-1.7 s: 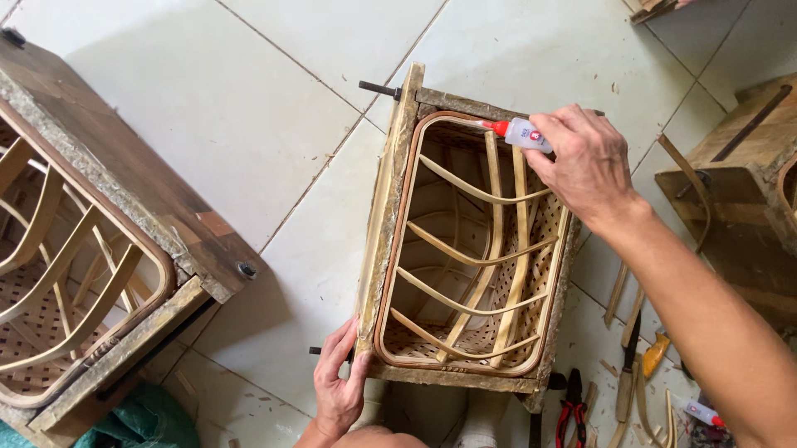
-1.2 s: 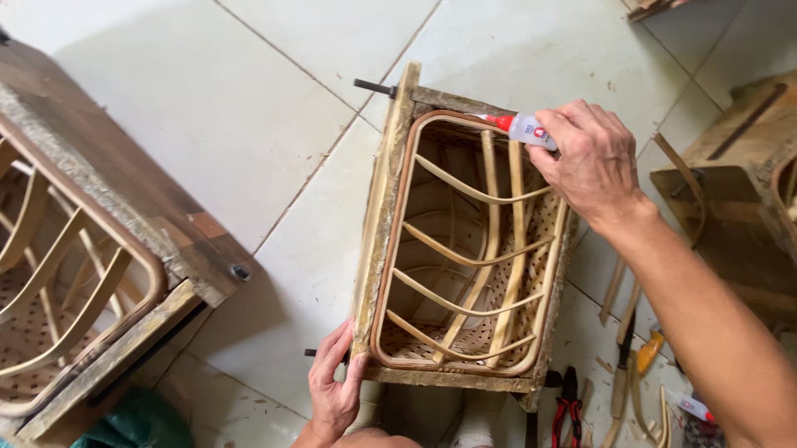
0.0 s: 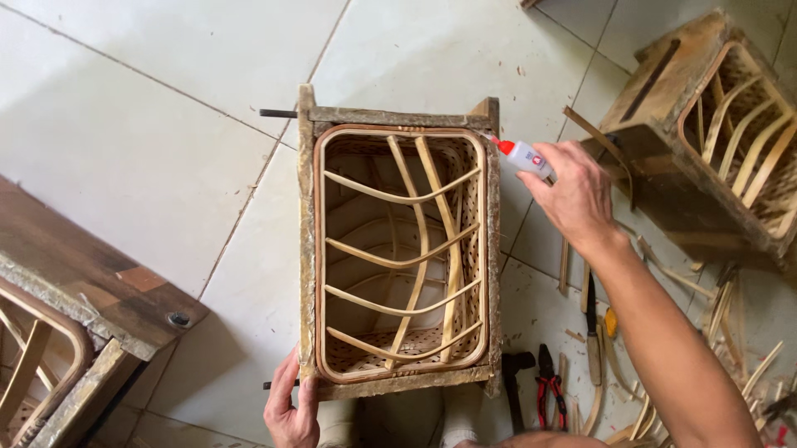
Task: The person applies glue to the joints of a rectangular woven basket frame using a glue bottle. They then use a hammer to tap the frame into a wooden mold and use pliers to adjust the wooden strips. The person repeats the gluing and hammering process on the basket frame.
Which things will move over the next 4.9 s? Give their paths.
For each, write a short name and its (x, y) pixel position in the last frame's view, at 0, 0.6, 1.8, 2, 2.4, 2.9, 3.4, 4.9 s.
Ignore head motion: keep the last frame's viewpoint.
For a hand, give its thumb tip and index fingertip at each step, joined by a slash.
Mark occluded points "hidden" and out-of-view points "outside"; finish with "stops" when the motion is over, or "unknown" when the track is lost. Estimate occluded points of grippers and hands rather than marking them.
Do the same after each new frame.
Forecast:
glue bottle with red nozzle: (526, 157) (510, 222) (503, 313) (522, 350) (503, 349) (496, 342) (500, 375) (489, 136)
woven basket in wooden mold: (401, 249) (402, 251) (405, 259) (399, 257) (409, 261) (405, 258) (406, 254) (417, 252)
left hand: (312, 374)/(300, 349) (299, 378)/(293, 355) (300, 392)/(298, 369) (300, 395)/(290, 368) (326, 410)/(292, 369) (330, 412)/(298, 373) (330, 407)/(303, 369) (339, 419)/(323, 387)
right hand: (522, 175)/(534, 148) (508, 223)/(499, 231) (505, 316)/(496, 321) (522, 358)/(508, 350) (497, 359)/(490, 361) (492, 349)/(490, 354) (501, 378)/(494, 383) (484, 147)/(482, 121)

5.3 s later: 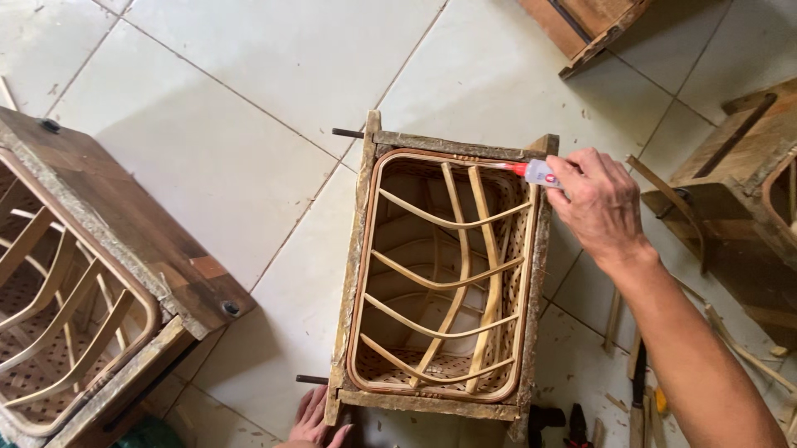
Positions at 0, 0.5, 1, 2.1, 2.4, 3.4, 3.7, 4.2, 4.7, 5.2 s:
glue bottle with red nozzle: (538, 173) (473, 169) (485, 174) (597, 401) (597, 401) (600, 345) (610, 397) outside outside outside
left hand: (350, 423)/(341, 390) (353, 420)/(343, 390) (354, 421)/(344, 392) (341, 426)/(309, 383) (350, 408)/(333, 371) (358, 399)/(354, 377) (354, 400)/(349, 380) (352, 398)/(341, 373) (349, 398)/(337, 372) (345, 400)/(326, 363)
right hand: (551, 185)/(550, 161) (495, 178)/(497, 155) (513, 175)/(514, 156) (585, 392)/(605, 381) (539, 436)/(554, 411) (581, 342)/(599, 347) (588, 389)/(606, 377) outside/(543, 427) outside/(540, 425) outside/(511, 424)

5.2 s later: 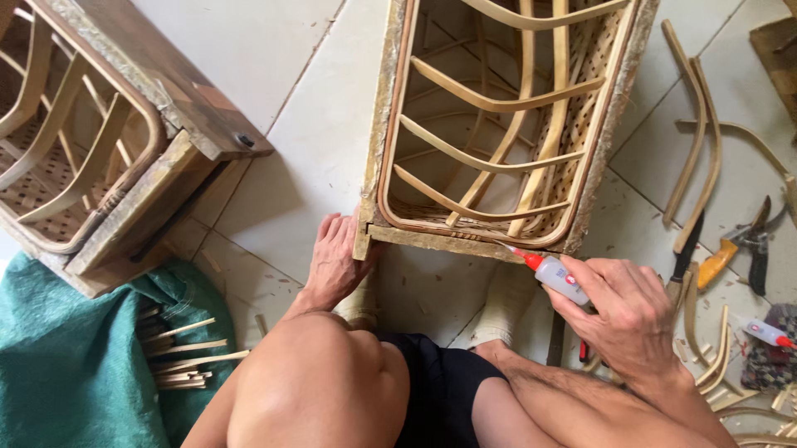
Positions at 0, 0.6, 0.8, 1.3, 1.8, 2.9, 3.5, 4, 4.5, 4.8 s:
glue bottle with red nozzle: (558, 277) (498, 262) (488, 263) (450, 257) (550, 236) (581, 294) hidden hidden (627, 254) (627, 254)
woven basket in wooden mold: (87, 131) (87, 131) (87, 131) (87, 131) (87, 131) (87, 131) (87, 131) (84, 133) (71, 112) outside
left hand: (381, 241)/(362, 202) (380, 243)/(356, 202) (379, 243)/(355, 202) (379, 243)/(353, 202) (375, 247)/(361, 216) (380, 245)/(376, 225) (228, 305)/(183, 294) (83, 248)/(73, 236) (80, 218)/(49, 206) outside
right hand: (558, 288)/(566, 258) (515, 272)/(517, 241) (507, 272)/(510, 243) (474, 264)/(475, 236) (549, 260)/(565, 222) (568, 296)/(549, 297) unknown

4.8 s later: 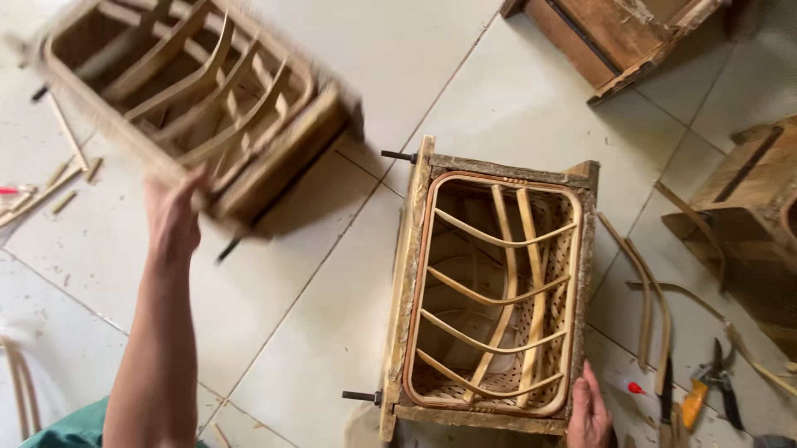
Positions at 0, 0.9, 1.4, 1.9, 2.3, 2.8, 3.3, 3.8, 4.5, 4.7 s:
woven basket in wooden mold: (496, 292) (459, 265) (437, 285) (212, 248) (227, 206) stops
woven basket in wooden mold: (187, 100) outside stops
woven basket in wooden mold: (747, 224) (747, 224) (747, 224) (747, 224) (747, 224) (747, 224) (747, 224) (747, 224) outside (792, 246)
wide curved bamboo strip: (700, 224) (700, 224) (700, 224) (700, 224) (700, 224) (699, 235) (626, 265) (623, 352) (656, 369) (656, 369)
pair of thin curved bamboo strips: (650, 286) (650, 286) (650, 286) (650, 286) (650, 286) (650, 286) (652, 284) (664, 348) (768, 355) (768, 355)
long bent bamboo strip: (720, 319) (720, 319) (720, 319) (720, 319) (720, 319) (720, 319) (720, 319) (746, 346) (695, 305) (695, 305)
left hand: (202, 174)/(180, 163) (383, 181)/(370, 172) (315, 312)/(287, 319) (245, 330)/(232, 307) (301, 325)/(271, 290) (280, 291)/(285, 280) (242, 256)/(243, 239) (249, 261)/(245, 245) (256, 298)/(240, 273) (272, 307)/(237, 270)
right hand: (582, 381)/(586, 364) (596, 399)/(587, 392) (547, 339)/(548, 331) (352, 308)/(338, 260) (574, 245)/(583, 236) (665, 247)/(673, 241) (591, 282)/(610, 251) (621, 336)/(619, 318) (673, 224)/(695, 236) (623, 250)/(640, 253)

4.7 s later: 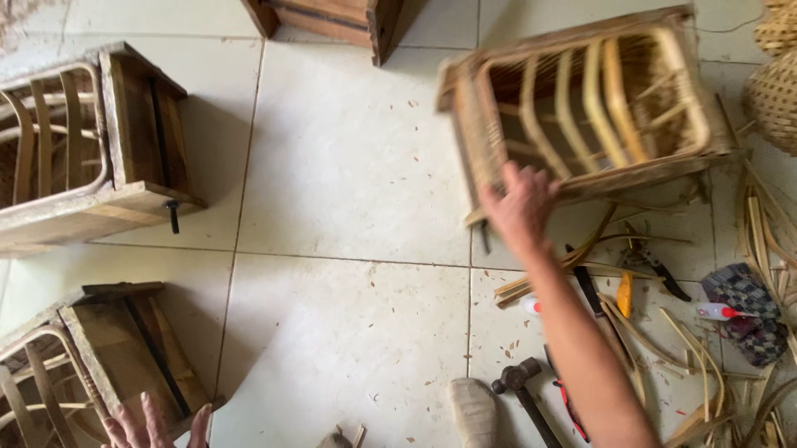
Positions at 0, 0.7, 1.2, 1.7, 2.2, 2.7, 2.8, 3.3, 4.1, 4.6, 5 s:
woven basket in wooden mold: (585, 112) (409, 225) (357, 242) (362, 243) (372, 241) (374, 246) (377, 248) (384, 241) (383, 232) (385, 231) (390, 233)
ball-peen hammer: (523, 393) (523, 393) (523, 393) (561, 372) (473, 292) (448, 186) (446, 157) (373, 119) (273, 183) (297, 239) (308, 272)
left hand: (209, 405)/(156, 393) (371, 334)/(355, 305) (361, 371)/(354, 333) (369, 383)/(370, 350) (356, 382)/(374, 352) (317, 325)/(291, 297) (316, 313)/(299, 286) (320, 293)/(309, 272) (314, 298)/(306, 271) (334, 368)/(326, 335) (336, 376)/(329, 336)
right hand: (483, 188)/(503, 181) (429, 356)/(422, 323) (552, 391)/(566, 367) (591, 404)/(589, 390) (519, 314)/(520, 305) (480, 204)/(485, 194) (469, 179)/(474, 179) (396, 141)/(399, 139) (301, 200)/(308, 201) (319, 259)/(311, 234) (331, 301)/(318, 276)

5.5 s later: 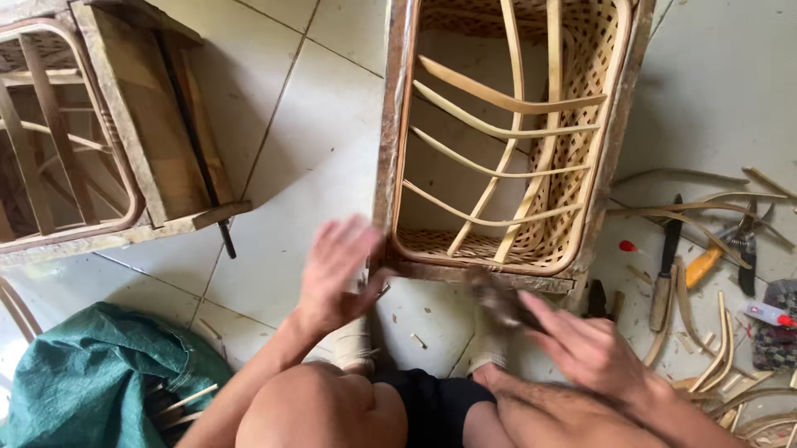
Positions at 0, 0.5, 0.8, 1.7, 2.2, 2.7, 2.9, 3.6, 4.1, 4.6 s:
woven basket in wooden mold: (508, 134) (506, 132) (496, 127) (502, 125) (499, 138) (475, 140) (480, 139) (476, 131) stops
ball-peen hammer: (511, 307) (606, 299) (600, 290) (543, 330) stops
red and black pliers: (596, 302) (596, 302) (596, 302) (596, 302) (601, 326) (652, 307) (665, 188) (447, 2) outside outside
left hand: (381, 269)/(374, 228) (410, 274)/(449, 256) (417, 276)/(444, 249) (430, 281)/(437, 246) (422, 282)/(422, 253) (384, 33)/(371, 24) (391, 26)/(380, 10) (386, 15)/(374, 2) (386, 13)/(376, 1) (384, 9)/(375, 3)
right hand: (527, 331)/(528, 292) (605, 331)/(612, 305) (595, 329)/(607, 311) (561, 355)/(602, 341) (576, 357)/(619, 337) (637, 330)/(621, 325) (638, 244)/(618, 210) (474, 63)/(456, 53) (471, 72)/(450, 55) (465, 68)/(447, 53)

